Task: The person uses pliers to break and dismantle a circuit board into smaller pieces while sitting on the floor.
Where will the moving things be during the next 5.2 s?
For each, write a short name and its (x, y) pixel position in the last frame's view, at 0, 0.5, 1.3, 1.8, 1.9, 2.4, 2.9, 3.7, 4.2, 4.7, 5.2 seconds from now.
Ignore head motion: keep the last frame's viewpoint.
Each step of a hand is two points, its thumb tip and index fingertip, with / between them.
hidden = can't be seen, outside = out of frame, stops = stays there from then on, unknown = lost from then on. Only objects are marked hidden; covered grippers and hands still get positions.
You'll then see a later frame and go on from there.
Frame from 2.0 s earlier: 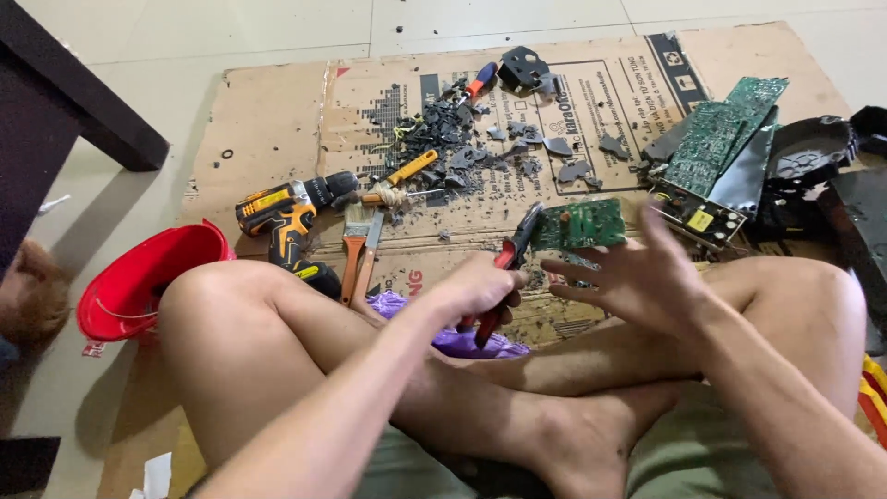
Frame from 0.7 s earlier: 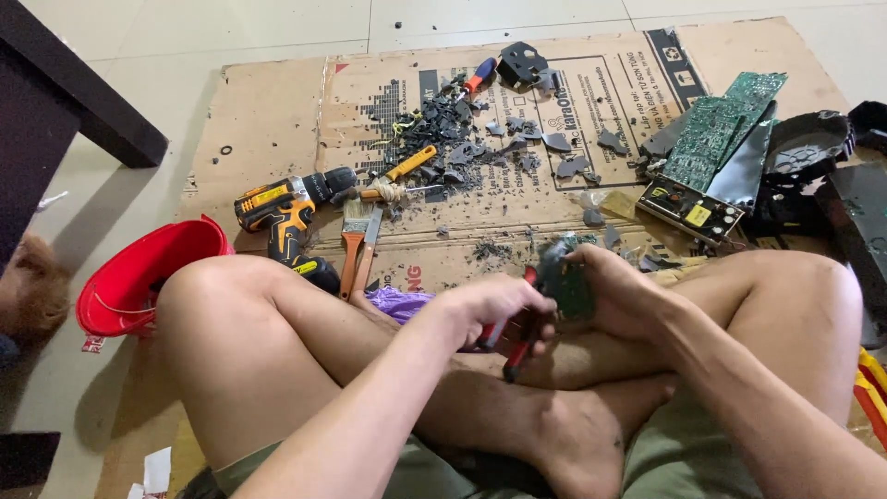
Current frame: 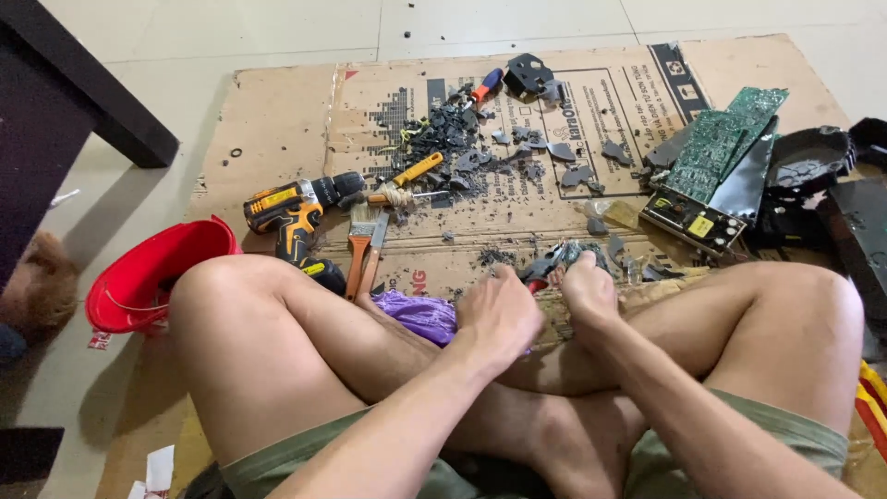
red and black pliers: (535, 277) (488, 283) (494, 286) (494, 292) (498, 292) (495, 291) (466, 248) (456, 275) (461, 270) (444, 257) (430, 263)
small green circuit board: (570, 259) (572, 277) (577, 264) (566, 262) (554, 260) (546, 249) (546, 249) (545, 251) (535, 258) (520, 274) (516, 292)
left hand: (530, 301)/(516, 300) (503, 303)/(503, 308) (509, 315)/(504, 319) (506, 315)/(505, 318) (509, 318)/(504, 322) (479, 315)/(474, 317) (501, 268)/(496, 278) (265, 193)/(252, 196) (452, 261)/(428, 255) (421, 270)/(416, 244) (394, 222)/(385, 209)
right hand: (586, 253)/(576, 284) (556, 236)/(562, 260) (595, 228)/(566, 242) (564, 252)/(587, 235) (562, 258)/(569, 229) (552, 273)/(546, 255) (535, 289)/(539, 276) (545, 278)/(568, 248) (534, 282)/(548, 247) (530, 299)/(531, 264) (518, 302)/(516, 274)

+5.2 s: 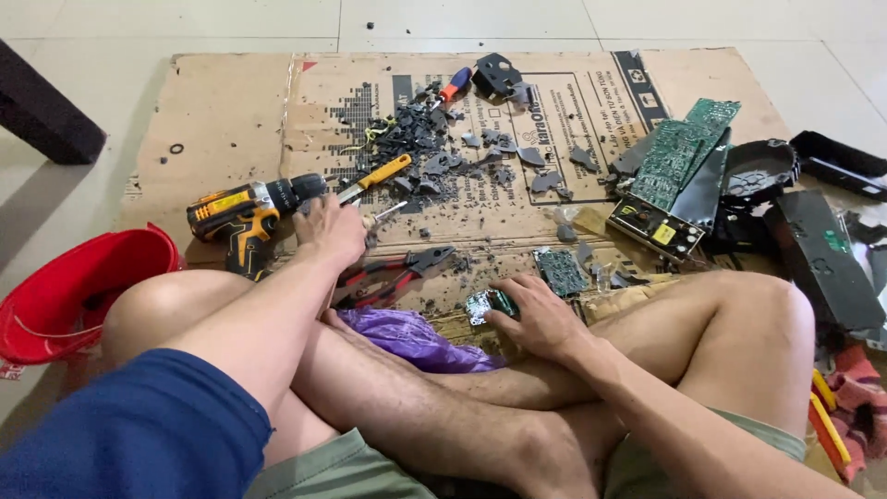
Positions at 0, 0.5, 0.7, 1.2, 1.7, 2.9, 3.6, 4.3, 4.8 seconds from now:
screwdriver with wrapped handle: (363, 222) (429, 287) (466, 324) hidden hidden hidden hidden hidden hidden
left hand: (358, 231)/(348, 216) (453, 320)/(444, 331) (463, 332)/(457, 342) (470, 334)/(467, 317) (464, 343)/(471, 343) (479, 330)/(480, 336) (469, 342)/(471, 350) (460, 354)/(465, 352) (461, 358)/(466, 356)

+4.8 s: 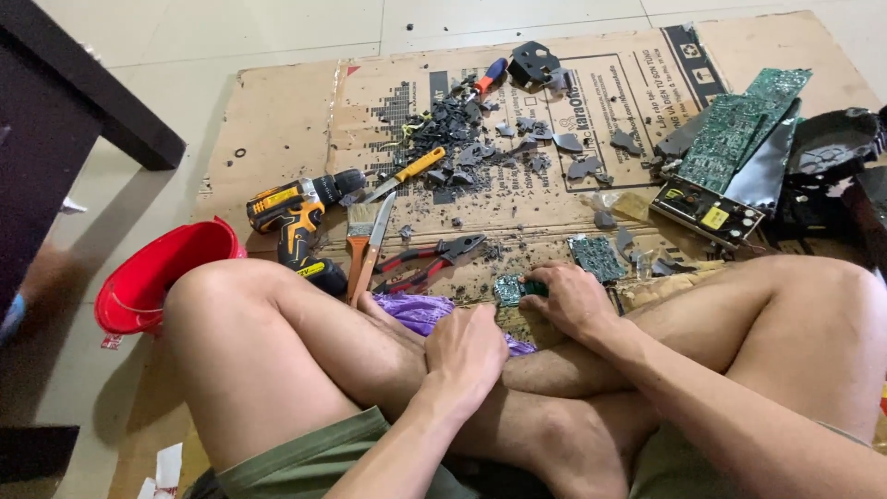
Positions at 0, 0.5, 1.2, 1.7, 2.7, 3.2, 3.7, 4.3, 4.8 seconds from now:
small green circuit board: (518, 288) (515, 289) (517, 285) (516, 284) (531, 285) (524, 276) (515, 274) stops
left hand: (486, 334)/(493, 334) (487, 328)/(494, 331) (491, 334)/(494, 330) (487, 321)/(495, 320) (502, 303)/(506, 314) (489, 293)/(498, 287) (484, 312)/(497, 306) (498, 311)/(507, 317) (502, 306)/(509, 315)
right hand: (525, 302)/(525, 281) (525, 301)/(525, 282) (525, 299)/(526, 281) (527, 298)/(525, 280) (543, 293)/(541, 283) (538, 266)/(537, 260) (518, 292)/(523, 267) stops

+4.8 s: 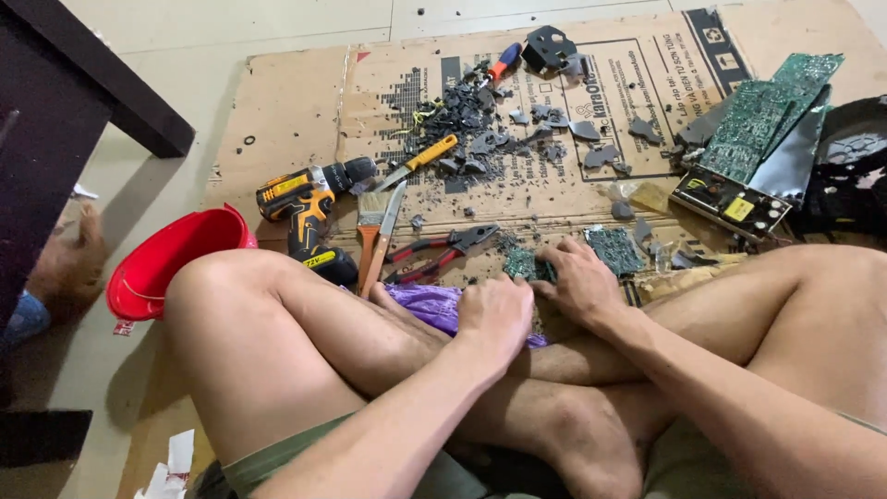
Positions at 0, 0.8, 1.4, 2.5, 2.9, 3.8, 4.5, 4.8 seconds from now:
left hand: (515, 300)/(521, 309) (532, 282)/(535, 287) (518, 296)/(518, 294) (519, 299)/(525, 304) (519, 295)/(527, 288) (510, 297)/(511, 303) (501, 295)/(501, 302) (497, 307)/(507, 297)

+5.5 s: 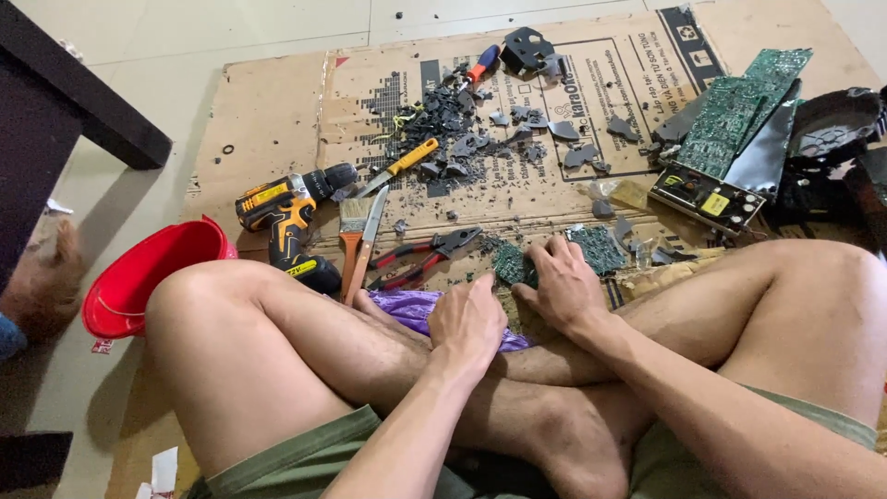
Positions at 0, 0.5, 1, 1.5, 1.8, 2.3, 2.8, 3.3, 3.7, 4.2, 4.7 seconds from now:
left hand: (484, 306)/(498, 302) (491, 292)/(500, 299) (480, 300)/(493, 294) (495, 288)/(505, 278) (484, 289)/(491, 292) (498, 276)/(496, 276) (480, 285)/(489, 281) (481, 277)/(481, 280) (482, 285)/(494, 284) (486, 292)/(496, 295) (487, 271)/(499, 290)
right hand: (519, 286)/(532, 258) (518, 292)/(533, 259) (516, 289)/(538, 268) (516, 294)/(538, 271) (516, 291)/(536, 269) (517, 294)/(536, 269) (516, 290)/(533, 267) (517, 290)/(532, 265) (521, 290)/(522, 269) (521, 287)/(517, 276) (518, 285)/(518, 276)

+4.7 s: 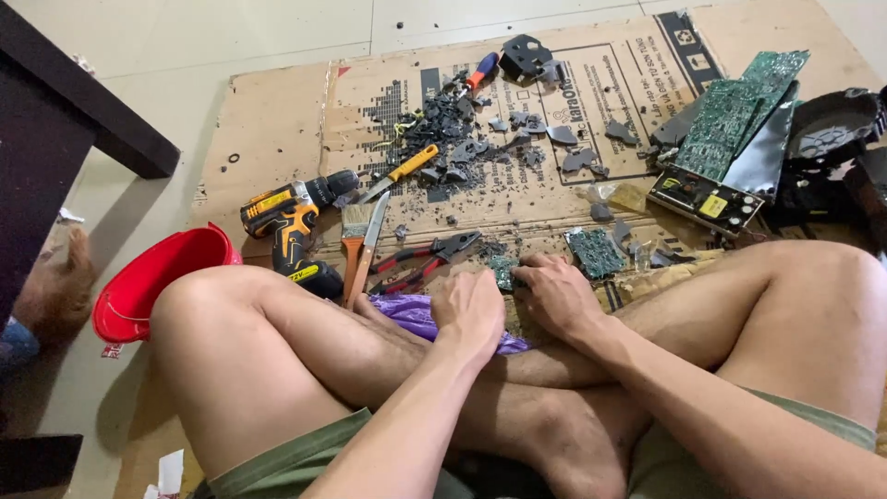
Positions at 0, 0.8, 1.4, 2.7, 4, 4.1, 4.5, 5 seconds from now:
knife with wooden handle: (369, 245) (369, 245) (369, 245) (373, 241) (412, 295) (412, 292) (402, 294) (408, 287)
left hand: (482, 281)/(495, 300) (479, 280)/(482, 289) (480, 285)/(488, 296) (375, 248)/(371, 233) (474, 284)/(476, 292) (472, 284)/(473, 292) (474, 282)/(463, 293) (474, 284)/(466, 296)

